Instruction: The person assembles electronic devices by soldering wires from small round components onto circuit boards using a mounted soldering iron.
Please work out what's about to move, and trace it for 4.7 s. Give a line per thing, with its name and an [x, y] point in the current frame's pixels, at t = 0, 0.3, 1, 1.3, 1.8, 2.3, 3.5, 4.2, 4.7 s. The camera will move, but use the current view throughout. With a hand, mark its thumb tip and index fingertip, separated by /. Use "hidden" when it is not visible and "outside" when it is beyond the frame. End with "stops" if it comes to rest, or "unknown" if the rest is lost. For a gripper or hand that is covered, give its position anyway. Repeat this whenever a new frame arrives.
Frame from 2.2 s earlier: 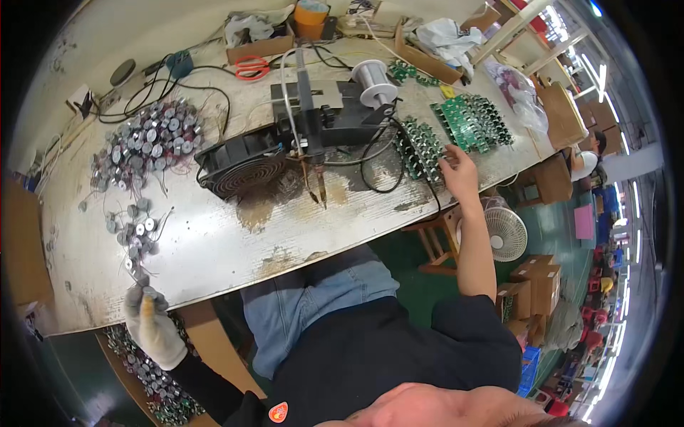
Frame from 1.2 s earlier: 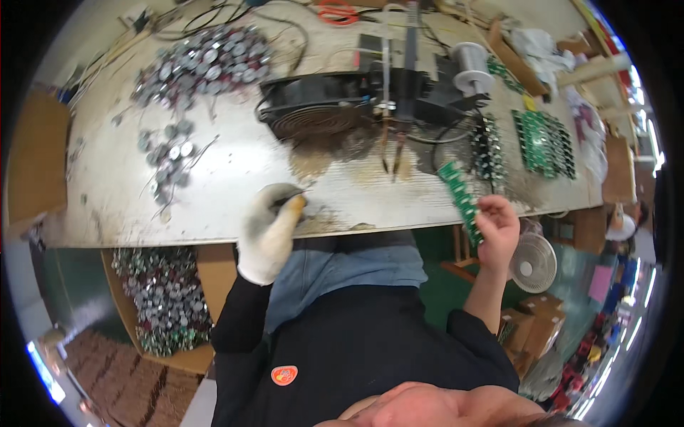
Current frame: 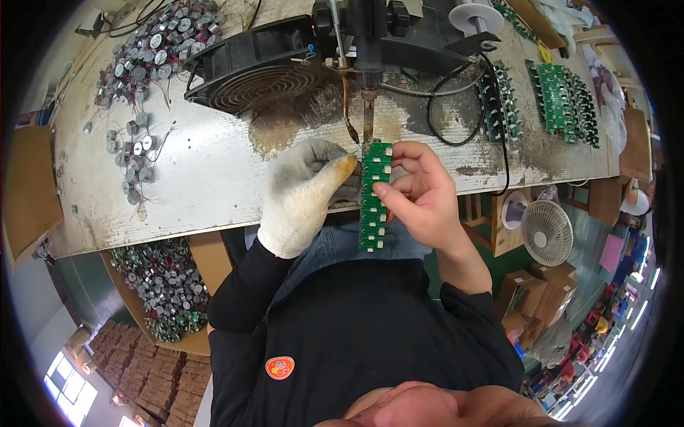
long green circuit board strip: [375, 196] [376, 195] [374, 198] [373, 200] [378, 199] [380, 189] [388, 167] stops
small round silver component with wires: hidden hidden hidden hidden hidden [289, 176] [298, 156] stops
left hand: [347, 158]/[348, 160] [346, 154]/[350, 157] [348, 156]/[348, 156] [349, 161]/[348, 164] [354, 160]/[354, 163] [318, 172]/[303, 150] [182, 132]/[177, 134] [187, 190]/[174, 173] [169, 199]/[165, 193]
right hand: [380, 190]/[387, 154] [380, 189]/[389, 151] [378, 192]/[387, 154] [377, 195]/[386, 157] [381, 195]/[391, 157] [386, 178]/[396, 141] [383, 179]/[397, 124] [388, 175]/[405, 124] [386, 177]/[403, 125]

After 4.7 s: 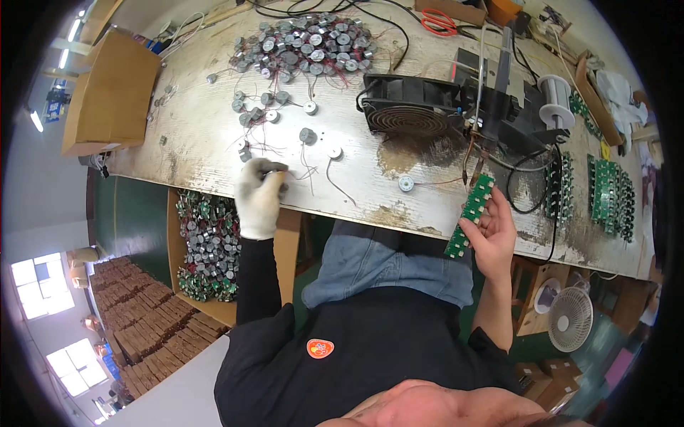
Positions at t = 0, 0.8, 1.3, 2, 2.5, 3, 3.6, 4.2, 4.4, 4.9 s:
long green circuit board strip: [469, 216] [470, 215] [463, 219] [459, 220] stops
left hand: [279, 172]/[277, 165] [306, 155]/[301, 143] [429, 203]/[423, 204] [449, 194]/[448, 198] [449, 192]/[448, 198] [449, 199]/[445, 205] stops
right hand: [464, 222]/[487, 186] [464, 221]/[488, 185] [462, 224]/[481, 188] [457, 229]/[481, 187] stops

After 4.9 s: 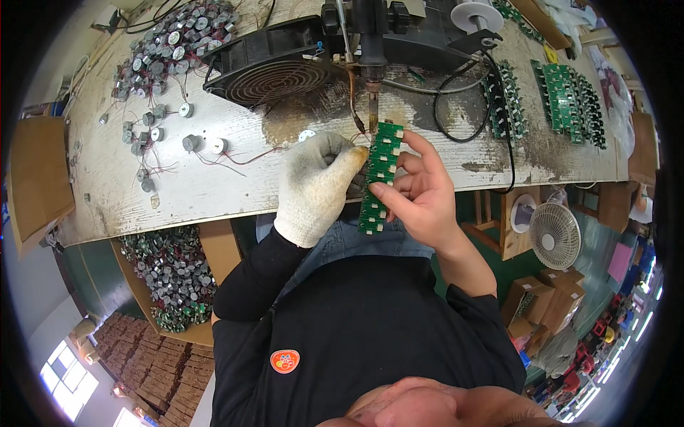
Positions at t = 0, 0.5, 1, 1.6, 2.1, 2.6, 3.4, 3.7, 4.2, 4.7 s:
long green circuit board strip: [382, 177] [382, 176] [382, 177] [401, 156] [394, 150] [395, 151] [384, 161] stops
left hand: [361, 151]/[358, 162] [358, 149]/[359, 154] [362, 152]/[360, 161] [243, 183]/[227, 165] [267, 156]/[260, 149] [271, 157]/[265, 151] [343, 167]/[340, 168] [359, 167]/[357, 170] [357, 160]/[357, 163] [357, 160]/[357, 165]
right hand: [379, 190]/[396, 133] [379, 188]/[398, 131] [379, 189]/[397, 134] [400, 159]/[414, 116] [388, 167]/[409, 113] [389, 168]/[408, 114] [383, 187]/[399, 126] stops

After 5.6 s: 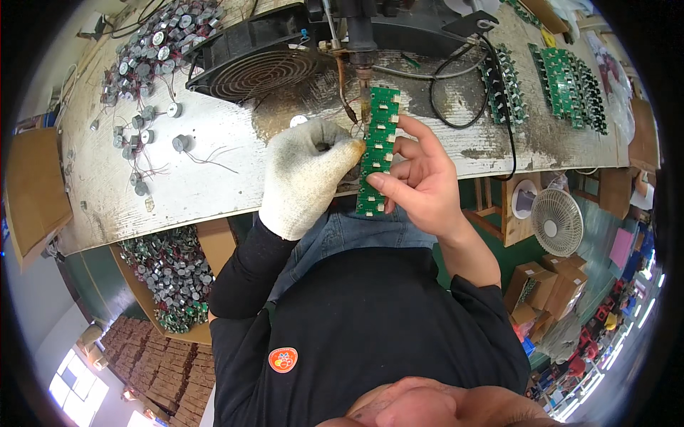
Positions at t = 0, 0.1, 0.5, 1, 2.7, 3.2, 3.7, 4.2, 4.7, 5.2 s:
long green circuit board strip: [378, 151] [378, 151] [379, 152] [394, 130] [386, 123] [383, 121] [382, 121] [378, 134] stops
left hand: [355, 144]/[353, 151] [354, 144]/[352, 151] [356, 145]/[353, 151] [298, 174]/[286, 146] [167, 138]/[168, 127] [180, 133]/[173, 124] [276, 150]/[276, 147] [342, 149]/[341, 153] [349, 146]/[346, 152] [351, 143]/[344, 150]
right hand: [375, 180]/[389, 116] [376, 181]/[390, 117] [378, 180]/[390, 119] [390, 155]/[406, 104] [377, 162]/[399, 95] [376, 165]/[399, 95] [379, 163]/[398, 96] [378, 181]/[389, 116] [379, 180]/[389, 117] unknown

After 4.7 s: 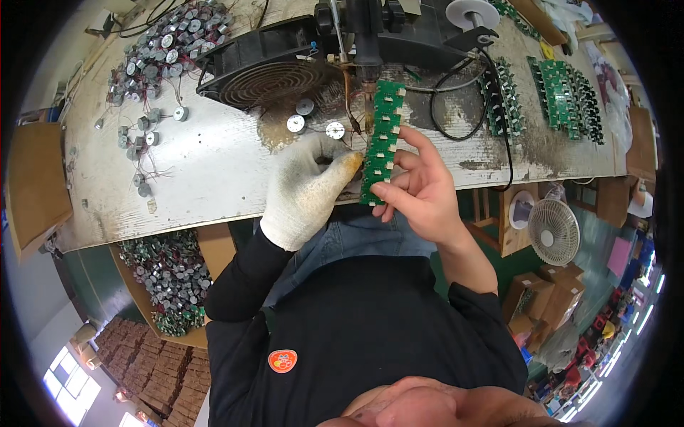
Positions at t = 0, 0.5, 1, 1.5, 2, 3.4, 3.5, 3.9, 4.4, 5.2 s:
long green circuit board strip: [383, 143] [383, 143] [383, 143] [381, 145] [383, 144] [393, 125] [396, 125] [396, 128] [395, 133] [389, 124]
small round silver component with wires: [181, 113] [181, 113] [181, 113] [181, 113] [181, 113] hidden hidden [193, 164] hidden hidden
left hand: [352, 156]/[349, 162] [354, 153]/[346, 159] [352, 157]/[348, 164] [350, 147]/[351, 156] [352, 147]/[350, 154] [205, 108]/[189, 113] [201, 123]/[192, 126] [179, 151]/[172, 148] [246, 153]/[254, 144] [350, 153]/[348, 161]

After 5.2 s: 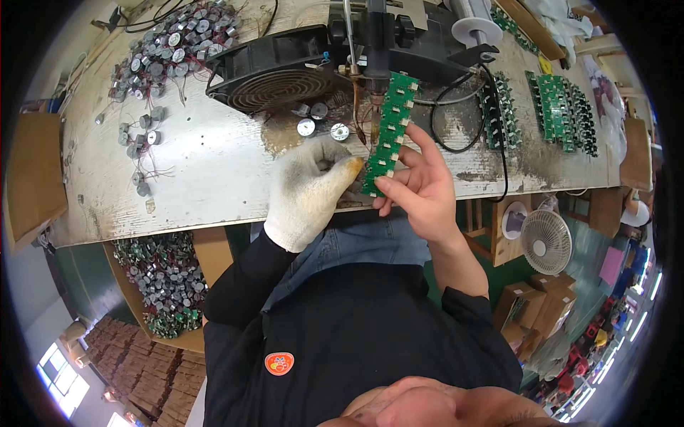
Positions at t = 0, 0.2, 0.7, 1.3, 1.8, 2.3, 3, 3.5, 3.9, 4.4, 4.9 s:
left hand: [351, 162]/[349, 170] [354, 161]/[350, 170] [356, 160]/[353, 166] [355, 160]/[354, 165] [354, 161]/[354, 168] [354, 162]/[355, 168] [354, 155]/[356, 160] [351, 156]/[350, 161] [280, 183]/[260, 150] [151, 183]/[142, 168] [167, 179]/[160, 165]

